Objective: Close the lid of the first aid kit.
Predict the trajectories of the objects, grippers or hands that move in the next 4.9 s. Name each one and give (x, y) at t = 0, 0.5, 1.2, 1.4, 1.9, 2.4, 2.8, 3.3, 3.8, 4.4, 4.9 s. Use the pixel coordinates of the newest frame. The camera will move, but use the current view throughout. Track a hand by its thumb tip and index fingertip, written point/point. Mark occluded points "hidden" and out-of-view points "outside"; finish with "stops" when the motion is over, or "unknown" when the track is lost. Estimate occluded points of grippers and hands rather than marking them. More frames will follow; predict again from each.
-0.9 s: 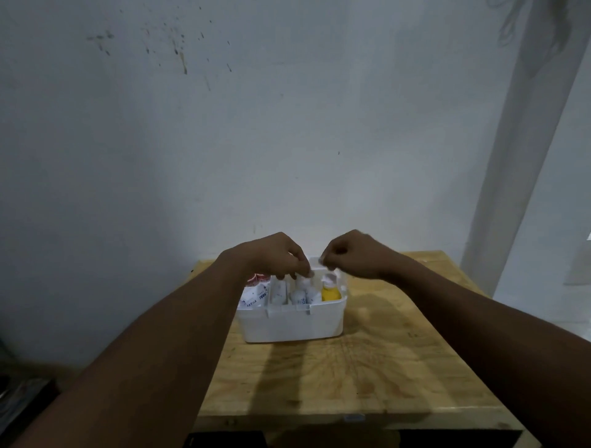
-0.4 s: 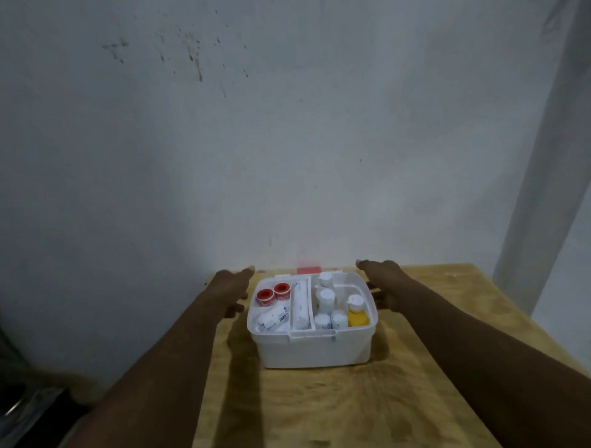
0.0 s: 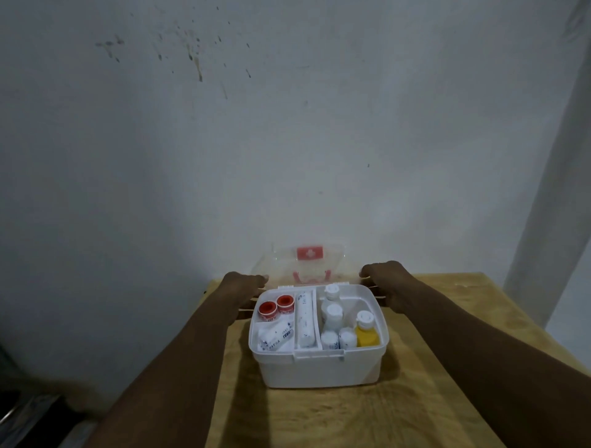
white plastic first aid kit: (319, 347) (319, 347) (319, 347) (319, 347) (319, 347) (319, 347) (343, 344) (373, 343) (369, 288) stops
clear kit lid with red handle and latch: (311, 267) (310, 247) (316, 310) (316, 311) (316, 318) (318, 316) (342, 312) (373, 309) (369, 265) stops
left hand: (270, 280)/(263, 291) (250, 259)/(262, 277) (270, 272)/(260, 271) (288, 290)/(273, 275) (286, 295)/(272, 274) (263, 287)/(258, 289) (288, 291)/(293, 300) (324, 288)/(324, 296) (328, 251)/(318, 248) (329, 248)/(308, 238) (354, 295)/(344, 260)
right hand: (362, 280)/(363, 283) (378, 257)/(365, 257) (347, 295)/(355, 274) (336, 312)/(343, 285) (326, 363)/(338, 293) (363, 296)/(376, 276) (380, 294)/(393, 275) (417, 294)/(420, 292) (408, 254)/(413, 251) (399, 247)/(417, 232) (378, 303)/(390, 262)

